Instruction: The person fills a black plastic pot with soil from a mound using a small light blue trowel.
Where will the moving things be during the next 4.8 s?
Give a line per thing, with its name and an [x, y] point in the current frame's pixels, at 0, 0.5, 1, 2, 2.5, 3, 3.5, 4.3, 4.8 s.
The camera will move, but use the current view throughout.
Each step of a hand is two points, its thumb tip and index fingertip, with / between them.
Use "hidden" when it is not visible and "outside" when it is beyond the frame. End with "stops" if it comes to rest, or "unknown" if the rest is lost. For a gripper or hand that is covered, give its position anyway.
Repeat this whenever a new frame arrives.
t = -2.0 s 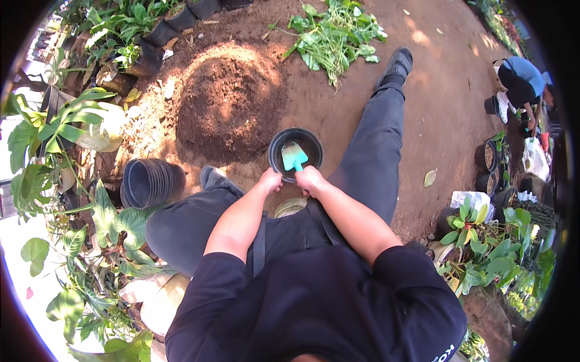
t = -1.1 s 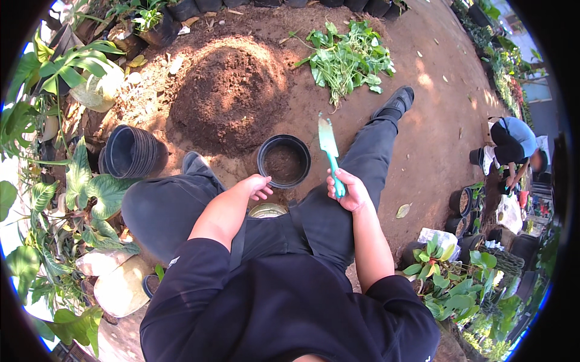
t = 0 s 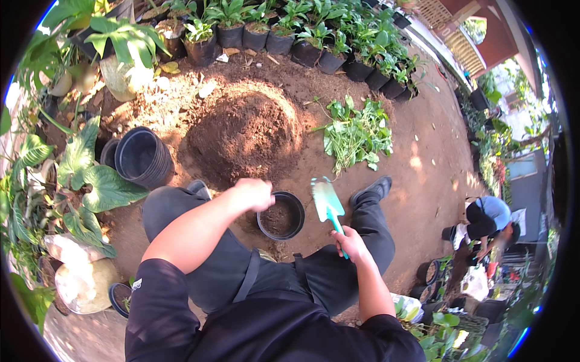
light blue trowel: [331, 210] [313, 149] [291, 134] [281, 149] [277, 155] [274, 154] [274, 180] [267, 169] [269, 171]
left hand: [275, 195]/[266, 188] [273, 209]/[273, 204] [275, 217]/[275, 216] [269, 207]/[270, 207] [270, 207]/[272, 205] [273, 209]/[275, 206] [288, 218]/[285, 217] [285, 205]/[281, 200] [280, 190]/[278, 186]
right hand: [334, 231]/[337, 237] [325, 170]/[329, 165] [301, 151]/[307, 148] [291, 161]/[299, 161] [288, 168]/[294, 167] [289, 169]/[293, 168] [285, 196]/[285, 203] [267, 178]/[271, 186] [273, 179]/[280, 190]

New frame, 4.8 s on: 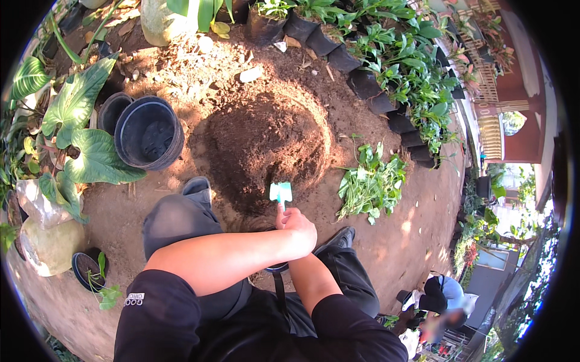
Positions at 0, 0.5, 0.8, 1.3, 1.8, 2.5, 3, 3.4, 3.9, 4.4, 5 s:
light blue trowel: [281, 195] [296, 204] [315, 230] [297, 261] [291, 260] [288, 258] [283, 258] [284, 262] [286, 251] [282, 254] [284, 228]
black plastic pot with soil: [276, 265] [276, 265] [276, 265] [276, 265] [276, 265] [276, 265] [276, 265] [271, 241] [271, 228] [273, 231] [289, 244]
left hand: [291, 231]/[290, 225] [288, 242]/[285, 234] [289, 231]/[281, 220] [279, 235]/[273, 222] [274, 241]/[268, 227] [272, 241]/[268, 227] [267, 241]/[262, 228] [261, 225]/[253, 221] [250, 236]/[251, 242] [251, 220]/[239, 221] [294, 267]/[276, 257]
right hand: [282, 206]/[283, 217] [295, 217]/[297, 223] [316, 244]/[319, 247] [305, 272]/[309, 269] [298, 270]/[302, 270] [295, 269]/[298, 268] [292, 269]/[296, 268] [289, 273]/[294, 279] [285, 261]/[285, 278] [283, 259]/[284, 275] [285, 245]/[280, 255]

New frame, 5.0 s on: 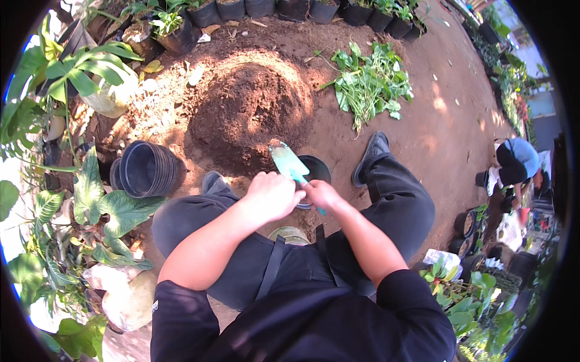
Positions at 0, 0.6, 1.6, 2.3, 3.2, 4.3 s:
light blue trowel: [293, 168] [278, 147] [281, 142] [308, 192] [307, 194] [302, 198]
left hand: [301, 196]/[282, 195] [306, 182]/[302, 183] [302, 162]/[295, 163] [276, 179]/[265, 184] [276, 185]/[278, 194] [282, 190]/[279, 201]
right hand: [302, 183]/[307, 195] [282, 159]/[289, 168] [284, 154]/[292, 164] [308, 205]/[310, 214] [306, 205]/[306, 214] [301, 204]/[294, 212]

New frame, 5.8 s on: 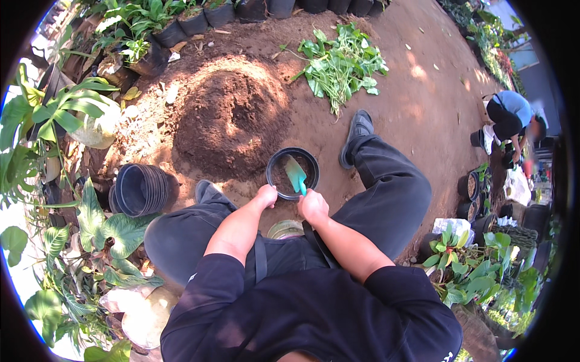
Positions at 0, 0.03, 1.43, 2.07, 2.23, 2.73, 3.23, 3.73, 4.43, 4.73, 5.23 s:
light blue trowel: [297, 177] [298, 177] [310, 184] [316, 164] [318, 133] [257, 163] [240, 187] [233, 188] [214, 183] [216, 190] [220, 187]
left hand: [275, 184]/[275, 199] [276, 184]/[275, 199] [273, 180]/[275, 192] [267, 177]/[266, 182] [264, 160]/[262, 163] [296, 169]/[292, 166] [276, 158]/[275, 158] [283, 160]/[282, 158] [245, 169]/[240, 149] [240, 178]/[235, 157] [243, 183]/[238, 164]
right hand: [303, 198]/[307, 198] [303, 198]/[308, 197] [324, 204]/[329, 201] [334, 183]/[339, 181] [335, 152]/[340, 158] [283, 186]/[281, 186] [255, 203]/[264, 206] [244, 196]/[256, 196] [225, 191]/[234, 187] [227, 197]/[236, 195] [232, 194]/[241, 191]

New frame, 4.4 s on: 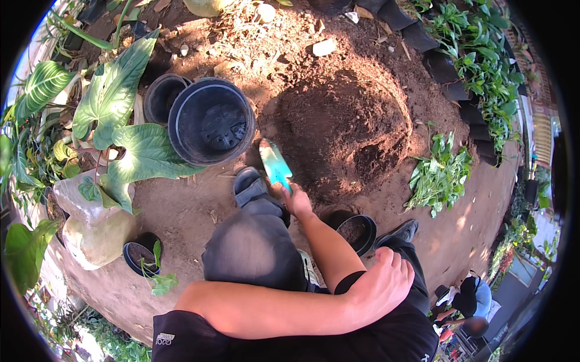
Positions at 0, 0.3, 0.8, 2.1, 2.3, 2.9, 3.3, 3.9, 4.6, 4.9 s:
light blue trowel: [277, 168] [272, 175] [278, 176] [279, 163] [282, 159] [290, 160] [309, 165] [379, 237] [369, 253] [362, 252]
left hand: [389, 278]/[398, 259] [383, 286]/[392, 263] [380, 289]/[385, 266] [376, 284]/[382, 259] [377, 283]/[384, 259] [380, 268]/[385, 257] [402, 260]/[396, 253] [400, 239]/[394, 230] [381, 238]/[377, 225] [382, 255]/[380, 241]
right hand: [285, 189]/[291, 189] [281, 195]/[286, 196] [287, 196]/[293, 196] [284, 183]/[291, 185] [282, 177]/[288, 180] [295, 179]/[302, 180] [316, 187]/[323, 186] [385, 256]/[390, 252] [376, 266]/[380, 261] [370, 263]/[373, 261]

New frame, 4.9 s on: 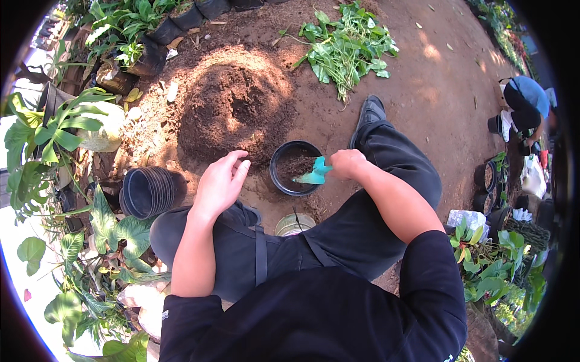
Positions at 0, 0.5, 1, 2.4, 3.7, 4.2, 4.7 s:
light blue trowel: [315, 173] [311, 168] [307, 172] [301, 161] [296, 171] [297, 172] [303, 171]
left hand: [248, 165]/[245, 157] [253, 160]/[247, 152] [257, 155]/[252, 145] [260, 150]/[255, 144] [266, 165]/[260, 169] stops
right hand: [333, 175]/[340, 169] [333, 170]/[336, 167] [331, 170]/[335, 172] [321, 168]/[329, 166] [330, 180]/[327, 176] [328, 179]/[327, 175] [335, 179]/[332, 174]

